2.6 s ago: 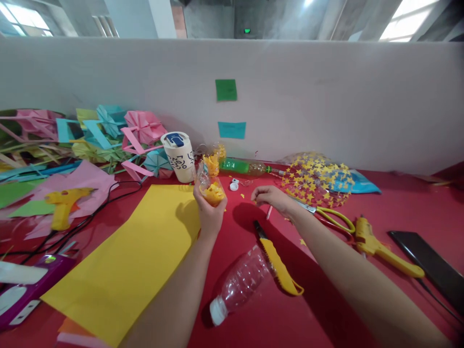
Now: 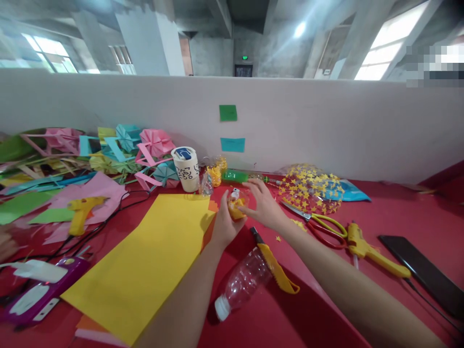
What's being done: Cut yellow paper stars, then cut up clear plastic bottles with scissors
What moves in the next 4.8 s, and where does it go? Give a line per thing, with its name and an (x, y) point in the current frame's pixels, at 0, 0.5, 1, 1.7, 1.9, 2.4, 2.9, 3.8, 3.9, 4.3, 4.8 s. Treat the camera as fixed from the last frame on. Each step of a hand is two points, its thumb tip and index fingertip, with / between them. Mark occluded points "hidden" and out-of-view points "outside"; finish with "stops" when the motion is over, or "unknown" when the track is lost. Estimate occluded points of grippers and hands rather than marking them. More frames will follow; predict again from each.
clear plastic bottle with white cap: (244, 282) (244, 282) (244, 282) (253, 274) (249, 243) (227, 217) (226, 218) (229, 219) (216, 214) (205, 209) (252, 232)
scissors with red and yellow handles: (312, 219) (312, 219) (312, 219) (312, 219) (312, 219) (312, 219) (314, 219) (278, 247) (265, 250) (266, 200) (298, 237)
yellow utility knife: (273, 263) (273, 263) (273, 263) (273, 263) (273, 263) (273, 263) (273, 263) (273, 263) (273, 263) (267, 223) (267, 209)
clear plastic cup of yellow paper scraps: (236, 206) (221, 182) (224, 185) stops
left hand: (244, 217)/(228, 191) (227, 206)/(214, 192) (226, 206)/(215, 193) (264, 301)/(251, 251) (263, 250)/(252, 230) (226, 214)/(228, 213) (222, 213)/(229, 216) (228, 216)/(235, 216) (214, 210)/(221, 211) (201, 207)/(209, 209) (259, 252)/(248, 223)
right hand: (239, 207)/(239, 187) (221, 180)/(227, 162) (237, 187)/(240, 170) (277, 265)/(278, 267) (280, 260)/(280, 262) (301, 235)/(296, 238) (329, 230)/(322, 226) (281, 258)/(288, 261) (272, 264)/(276, 261) (267, 212)/(270, 212) (290, 247)/(299, 259)

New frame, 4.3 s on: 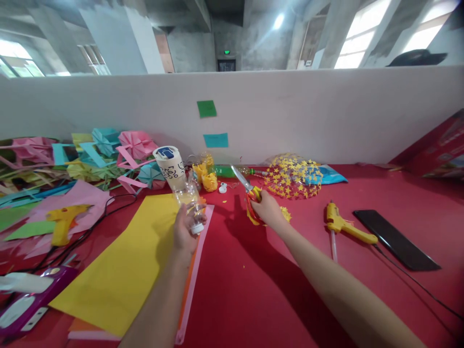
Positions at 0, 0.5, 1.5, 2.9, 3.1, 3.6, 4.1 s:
clear plastic bottle with white cap: (190, 205) (235, 221) (227, 222) (230, 223) (229, 223) (227, 224) (226, 226)
scissors with red and yellow handles: (251, 191) (277, 220) (282, 235) (277, 248) stops
yellow utility knife: (251, 212) (248, 198) stops
left hand: (185, 203)/(194, 205) (242, 238)/(230, 213) (238, 234)/(228, 207) (237, 235)/(230, 211) (237, 235)/(229, 212) (232, 234)/(233, 218) (224, 226)/(233, 219)
right hand: (251, 202)/(254, 202) (269, 229)/(279, 239) (271, 247)/(282, 250) (267, 254)/(284, 267) (266, 256)/(284, 267) (267, 255)/(285, 268) (268, 258)/(290, 267)

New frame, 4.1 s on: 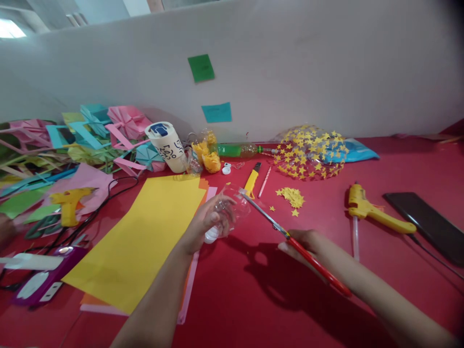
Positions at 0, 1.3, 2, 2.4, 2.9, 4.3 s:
left hand: (220, 214)/(234, 204) (213, 209)/(232, 213) (240, 216)/(226, 189) (243, 222)/(228, 192) (236, 219)/(228, 192) (232, 217)/(232, 197)

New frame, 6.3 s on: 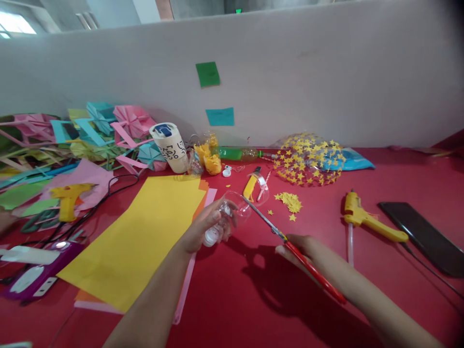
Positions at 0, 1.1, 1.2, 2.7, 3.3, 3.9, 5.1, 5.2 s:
thin clear plastic strip: (257, 186) (259, 184) (256, 185) (252, 197) (249, 195) (249, 205) (253, 201) hidden
left hand: (218, 213)/(235, 208) (226, 211)/(231, 198) (225, 211)/(231, 196) (222, 210)/(234, 209) (219, 208)/(236, 219) (217, 207)/(238, 230) (215, 205)/(238, 224) (215, 202)/(238, 218)
right hand: (273, 250)/(297, 261) (273, 246)/(295, 260) (273, 246)/(295, 260) (273, 243)/(294, 258) (272, 246)/(294, 259) (273, 250)/(294, 260) (274, 242)/(297, 254) (276, 240)/(297, 253)

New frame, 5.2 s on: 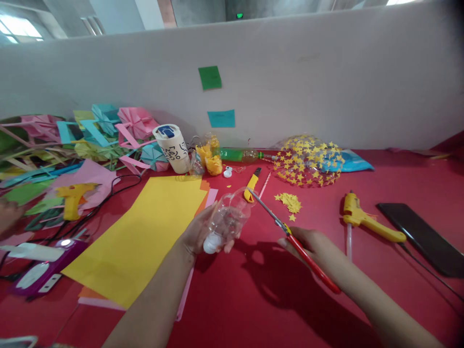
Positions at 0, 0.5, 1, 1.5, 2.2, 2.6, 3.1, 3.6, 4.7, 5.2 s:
clear plastic bottle with white cap: (225, 222) (229, 210) (233, 202) (223, 203) (226, 205) (223, 205) (224, 204) (224, 203) (232, 207) (268, 215)
scissors with red and yellow handles: (289, 233) (286, 232) (286, 231) (276, 242) (275, 264) stops
thin clear plastic strip: hidden hidden hidden hidden hidden (238, 171) (210, 145) (212, 149) hidden hidden
left hand: (217, 202)/(239, 218) (218, 201)/(234, 199) (243, 222)/(231, 194) (237, 210)/(216, 189) (236, 214)/(221, 190) (233, 210)/(218, 189) (235, 211)/(220, 191) (234, 208)/(219, 189) (227, 200)/(240, 206) (237, 203)/(249, 210)
right hand: (276, 239)/(297, 252) (273, 240)/(294, 252) (271, 238)/(292, 249) (283, 251)/(285, 249) (267, 213)/(263, 194) (246, 174)/(249, 177) (209, 149)/(211, 146) (225, 152)/(216, 156) (259, 237)/(261, 230) (278, 229)/(280, 204)

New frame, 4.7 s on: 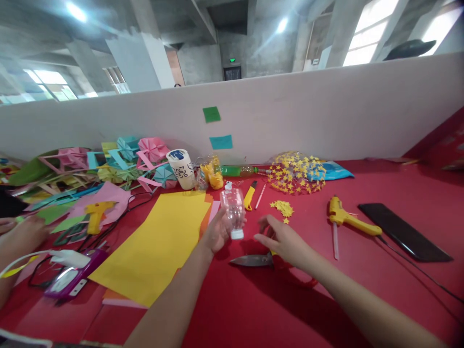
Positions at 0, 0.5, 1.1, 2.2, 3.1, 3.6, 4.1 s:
clear plastic bottle with white cap: (233, 211) (262, 215) (232, 214) (224, 207) (222, 207) hidden hidden
left hand: (229, 204)/(239, 211) (237, 207)/(247, 214) (221, 202)/(237, 206) (212, 196)/(232, 198) (210, 196)/(233, 199) unknown
right hand: (257, 234)/(258, 229) (270, 224)/(271, 205) (286, 249)/(286, 252) (288, 262)/(277, 253) stops

